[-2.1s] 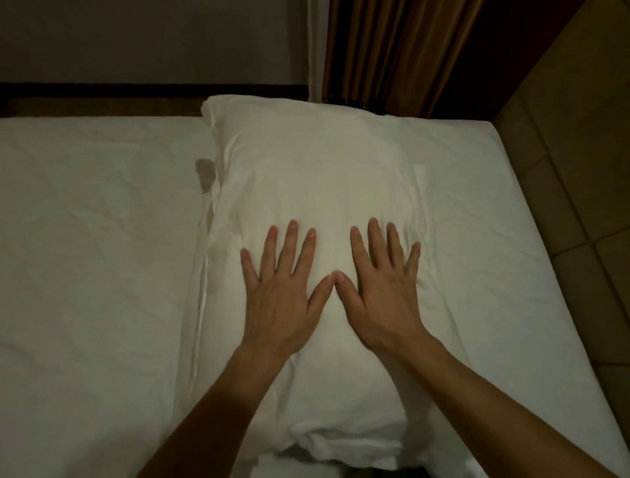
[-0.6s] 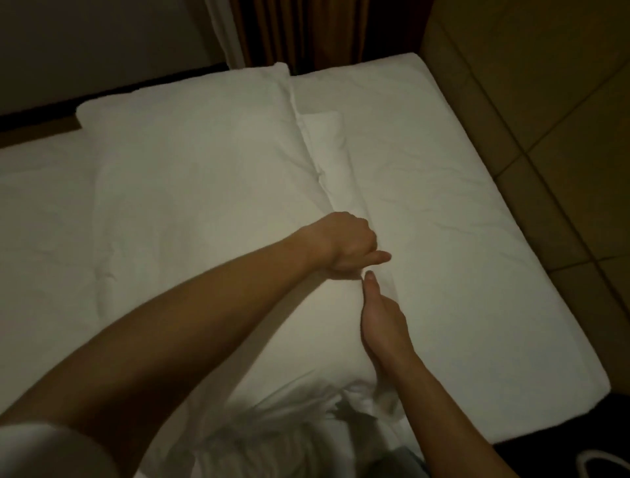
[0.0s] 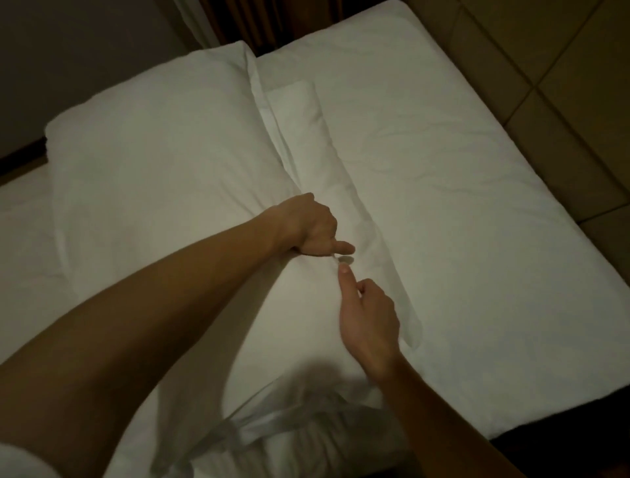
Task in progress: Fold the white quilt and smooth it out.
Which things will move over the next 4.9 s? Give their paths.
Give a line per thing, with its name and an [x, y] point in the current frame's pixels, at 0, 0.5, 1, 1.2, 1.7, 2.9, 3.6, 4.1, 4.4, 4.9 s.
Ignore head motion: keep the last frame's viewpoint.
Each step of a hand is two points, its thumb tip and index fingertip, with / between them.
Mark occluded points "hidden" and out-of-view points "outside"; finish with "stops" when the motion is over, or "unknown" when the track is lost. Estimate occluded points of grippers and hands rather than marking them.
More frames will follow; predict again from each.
white pillow with flanged edge: [212, 227] [215, 204] [220, 218] [214, 201] [229, 195] [219, 200] [218, 231] [223, 253] stops
left hand: [352, 247]/[316, 247] [389, 193]/[340, 205] [378, 210]/[338, 212] [365, 189]/[325, 192] [350, 127]/[309, 131] [322, 95]/[305, 102] [175, 192]/[171, 170] [170, 299]/[154, 273] [98, 399]/[89, 354] outside/[118, 468]
right hand: [347, 264]/[347, 285] [398, 275]/[382, 315] [375, 283]/[371, 305] [334, 221]/[355, 237] [301, 169]/[322, 193] [305, 138]/[323, 165] [205, 185]/[232, 154] [193, 265]/[221, 216] [160, 342]/[209, 267] [240, 467]/[271, 369]

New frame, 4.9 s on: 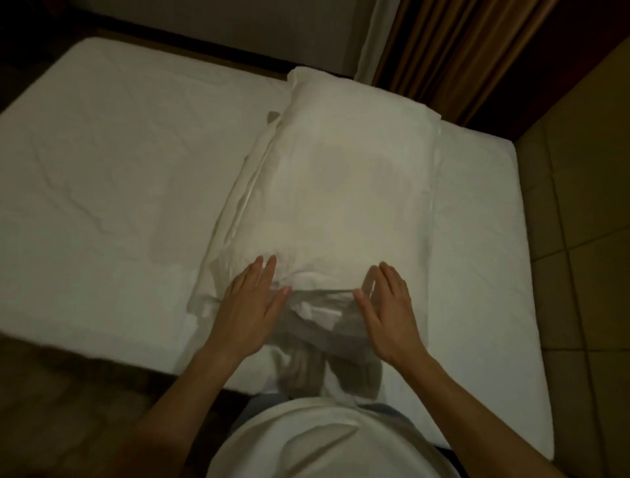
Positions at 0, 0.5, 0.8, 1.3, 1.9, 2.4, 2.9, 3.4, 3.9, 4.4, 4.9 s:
white pillow with flanged edge: [340, 197] [340, 197] [340, 197] [340, 197] [341, 200] [339, 199] [337, 204] [327, 206] [322, 190] [320, 182] [328, 170]
left hand: [287, 286]/[271, 256] [290, 337]/[268, 309] [277, 337]/[266, 314] [273, 343]/[277, 300] [270, 289]/[264, 274] [301, 248]/[261, 265] [264, 265]/[214, 267] [261, 269]/[225, 254] [240, 232]/[216, 231] [228, 218]/[226, 231] [227, 217]/[236, 237]
right hand: [359, 288]/[376, 266] [339, 344]/[363, 311] [329, 338]/[355, 317] [318, 348]/[341, 314] [353, 297]/[349, 305] [359, 268]/[356, 297] [383, 301]/[396, 329] [382, 293]/[421, 316] [320, 247]/[362, 231] [239, 214]/[253, 182] [221, 202]/[250, 203]

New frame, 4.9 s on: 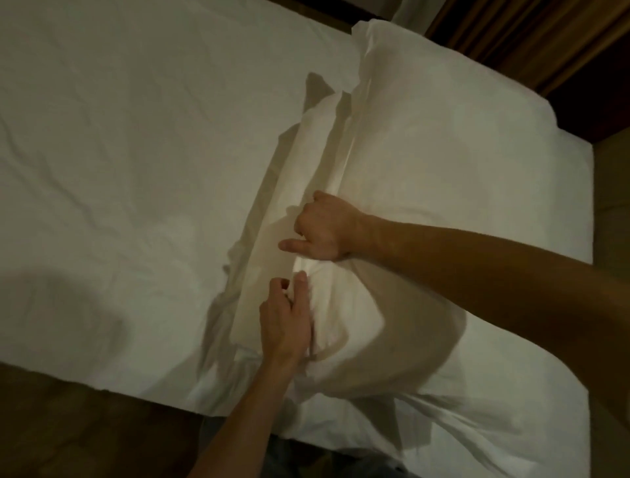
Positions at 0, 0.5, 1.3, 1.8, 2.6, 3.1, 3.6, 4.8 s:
white pillow with flanged edge: [433, 207] [437, 200] [426, 210] [414, 235] [373, 188] stops
plain white pillow: [281, 217] [281, 217] [281, 217] [281, 217] [281, 217] [281, 217] [399, 246] [384, 261]
left hand: [295, 272]/[298, 290] [309, 227]/[305, 243] [299, 221]/[294, 241] [306, 224]/[290, 235] [573, 283]/[563, 259] [526, 285]/[490, 268] [548, 284]/[522, 252] [510, 298]/[468, 276]
right hand: [280, 239]/[317, 241] [288, 196]/[322, 193] [300, 150]/[315, 135] [397, 230]/[408, 192] [575, 300]/[562, 302] [513, 297]/[487, 305] [532, 295]/[490, 305] [507, 303]/[460, 308]

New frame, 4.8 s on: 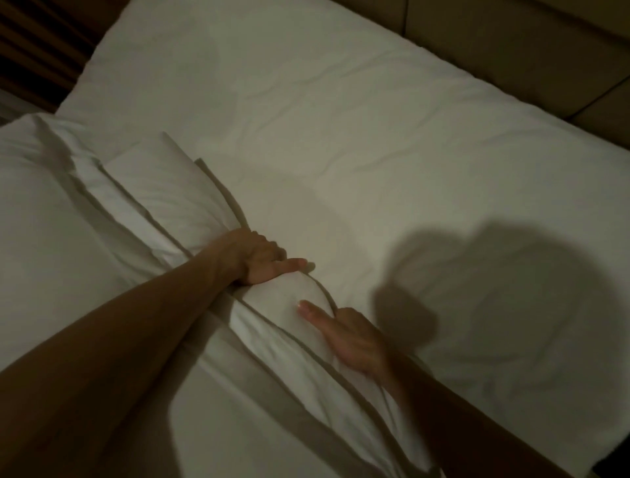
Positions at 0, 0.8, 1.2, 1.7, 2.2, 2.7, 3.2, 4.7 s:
white pillow with flanged edge: [138, 355] [138, 355] [138, 355] [117, 375] [177, 272] [199, 276] [204, 248] hidden
plain white pillow: [276, 301] [253, 331] [253, 337] [241, 298] [330, 203] [339, 215] [333, 216] outside
left hand: [310, 262]/[285, 268] [291, 287]/[276, 289] [295, 299]/[272, 297] [283, 235]/[259, 251] [376, 136]/[329, 157] [408, 164]/[377, 155] [414, 174]/[374, 155] unknown
right hand: [300, 298]/[316, 318] [283, 325]/[303, 329] [277, 333]/[298, 348] [280, 286]/[306, 293] [402, 170]/[392, 216] [420, 208]/[419, 168] [422, 197]/[413, 152] unknown

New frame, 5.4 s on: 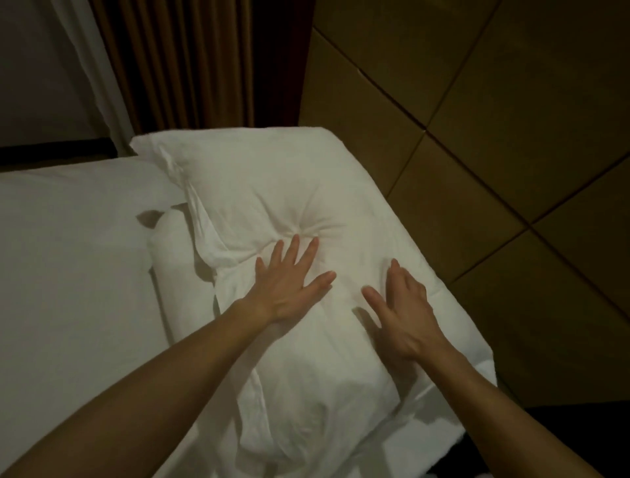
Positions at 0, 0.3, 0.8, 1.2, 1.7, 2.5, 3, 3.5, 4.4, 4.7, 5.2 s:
white pillow with flanged edge: [310, 271] [308, 259] [308, 259] [308, 259] [308, 259] [308, 259] [308, 259] [308, 259] [325, 250] [324, 246] [312, 242]
plain white pillow: [182, 281] [182, 281] [182, 281] [182, 281] [192, 340] [272, 260] [272, 302] [406, 246] stops
left hand: [330, 270]/[314, 234] [320, 271]/[287, 241] [309, 287]/[266, 265] [225, 313]/[182, 324] [228, 371]/[180, 393] [280, 289]/[235, 295] [263, 353]/[228, 364] [253, 313]/[211, 301] [323, 220]/[294, 195] [315, 224]/[286, 198] [304, 230]/[271, 205]
right hand: [368, 283]/[392, 253] [323, 214]/[334, 184] [311, 241]/[322, 206] [219, 261]/[203, 223] [171, 355]/[159, 331] [213, 279]/[206, 259] [234, 301]/[220, 270] [301, 263]/[305, 218] [340, 243]/[350, 218] [352, 202]/[362, 183] [340, 216]/[352, 194]

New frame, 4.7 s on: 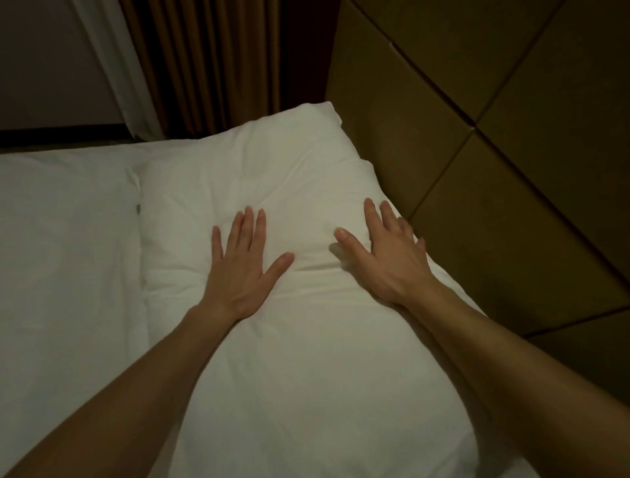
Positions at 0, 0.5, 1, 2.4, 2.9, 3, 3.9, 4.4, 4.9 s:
white pillow with flanged edge: [300, 286] [287, 277] [292, 290] [286, 272] [286, 272] [286, 272] [286, 272] [286, 272] [318, 296]
plain white pillow: [430, 284] [430, 284] [430, 284] [430, 284] [430, 284] [430, 284] [460, 283] [473, 288] [473, 288]
left hand: [289, 253]/[260, 210] [275, 260]/[238, 220] [231, 254]/[151, 230] [431, 263]/[423, 228] [427, 280]/[420, 267] [425, 282]/[413, 270] [473, 261]/[443, 251] [332, 234]/[324, 194] [263, 248]/[217, 210]
right hand: [342, 229]/[369, 198] [325, 245]/[355, 212] [351, 213]/[376, 185] [457, 281]/[464, 274] [440, 288]/[446, 298] [434, 286]/[438, 300] [469, 282]/[461, 301] [404, 273]/[434, 252] [405, 264]/[433, 229]

